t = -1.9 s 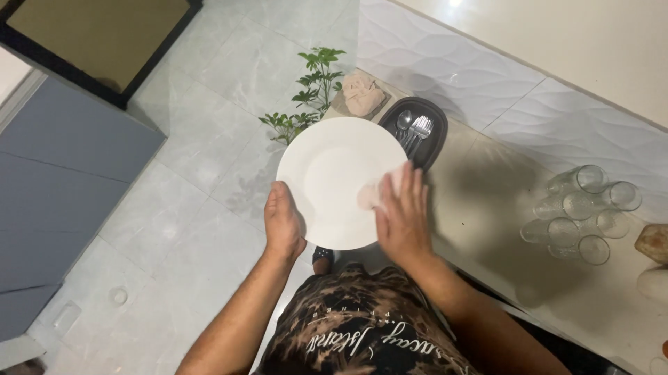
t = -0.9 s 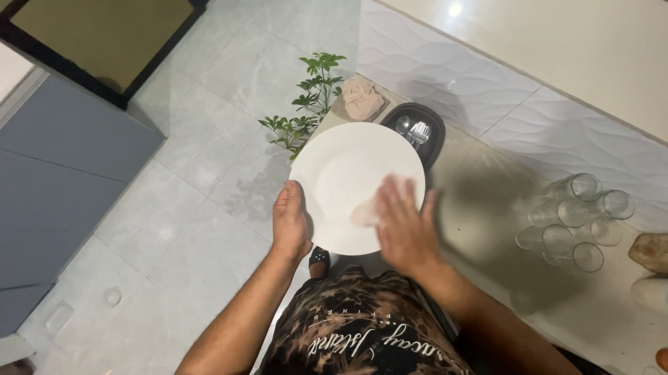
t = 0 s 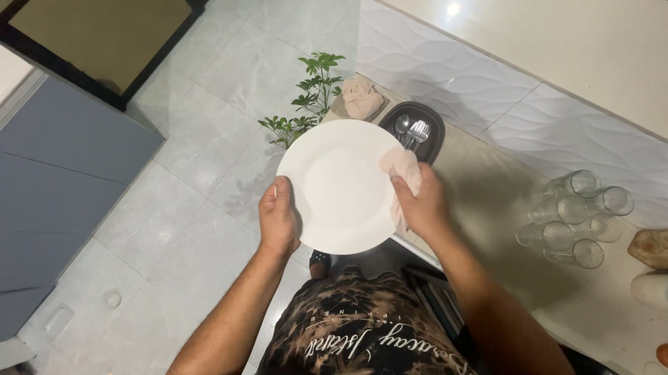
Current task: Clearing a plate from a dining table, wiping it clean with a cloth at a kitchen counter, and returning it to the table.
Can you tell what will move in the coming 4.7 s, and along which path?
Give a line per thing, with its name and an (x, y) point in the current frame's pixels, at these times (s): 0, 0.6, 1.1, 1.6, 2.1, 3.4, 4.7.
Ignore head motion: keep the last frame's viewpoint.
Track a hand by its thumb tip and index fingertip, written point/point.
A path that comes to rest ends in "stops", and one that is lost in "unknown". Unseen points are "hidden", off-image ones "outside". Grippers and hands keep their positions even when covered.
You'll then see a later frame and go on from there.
white dinner plate: (342, 186) (330, 226) (327, 217) (330, 217) (325, 219) (363, 226) (392, 201)
pale pink cloth: (403, 177) (375, 165) (369, 148) (316, 206) (352, 214) hidden (441, 274)
left hand: (279, 170)/(300, 181) (349, 183)/(353, 189) (343, 180)/(349, 184) (346, 176)/(355, 178) (348, 172)/(361, 171) (338, 166)/(328, 157) (346, 167)/(327, 168)
right hand: (391, 179)/(405, 166) (378, 144)/(389, 113) (369, 147)/(361, 111) (322, 247)/(293, 202) (346, 200)/(341, 184) (364, 194)/(356, 183) (473, 204)/(409, 194)

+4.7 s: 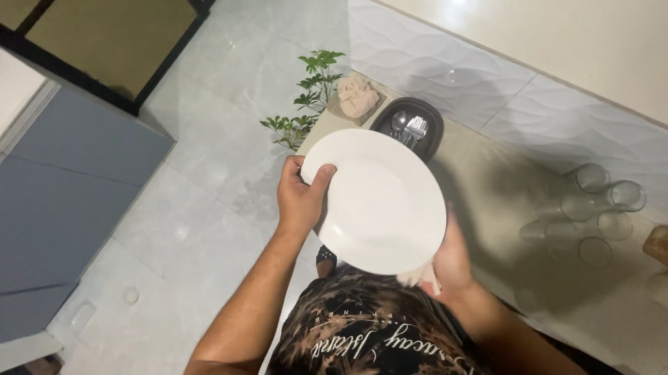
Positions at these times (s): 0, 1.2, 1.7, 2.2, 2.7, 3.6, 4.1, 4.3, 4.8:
white dinner plate: (374, 201) (366, 201) (343, 212) (290, 182) (262, 194) (255, 161) (195, 112) (156, 87) (168, 20)
pale pink cloth: (420, 276) (357, 233) (342, 179) (254, 196) (230, 146) (337, 138) (400, 176) (368, 143) hidden
left hand: (329, 167)/(311, 168) (298, 199)/(326, 196) (277, 197)/(305, 196) (222, 175)/(257, 175) (202, 181)/(235, 182) (201, 151)/(228, 155) (139, 106)/(170, 111) (98, 74)/(131, 80) outside/(139, 6)
right hand: (451, 204)/(390, 194) (341, 266)/(329, 244) (372, 195)/(361, 169) (259, 227)/(240, 203) (279, 162)/(278, 133) (363, 158)/(363, 149) (401, 155)/(411, 153) (319, 104)/(318, 105) (216, 29)/(214, 29)

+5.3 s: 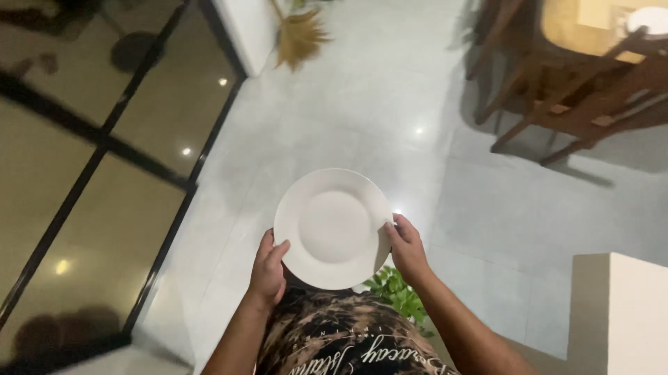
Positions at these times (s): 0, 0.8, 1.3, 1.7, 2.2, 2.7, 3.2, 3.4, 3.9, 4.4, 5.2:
white dinner plate: (333, 227) (497, 68) (648, 32) outside outside outside outside outside outside outside hidden
left hand: (285, 239)/(285, 223) (450, 69)/(452, 66) (582, 37)/(579, 38) (665, 18)/(664, 19) outside outside outside/(654, 6) outside/(653, 9) outside outside (542, 105)/(527, 103)
right hand: (391, 224)/(382, 219) (520, 128)/(521, 127) (637, 109)/(647, 108) outside outside outside outside outside outside outside (538, 53)/(532, 63)

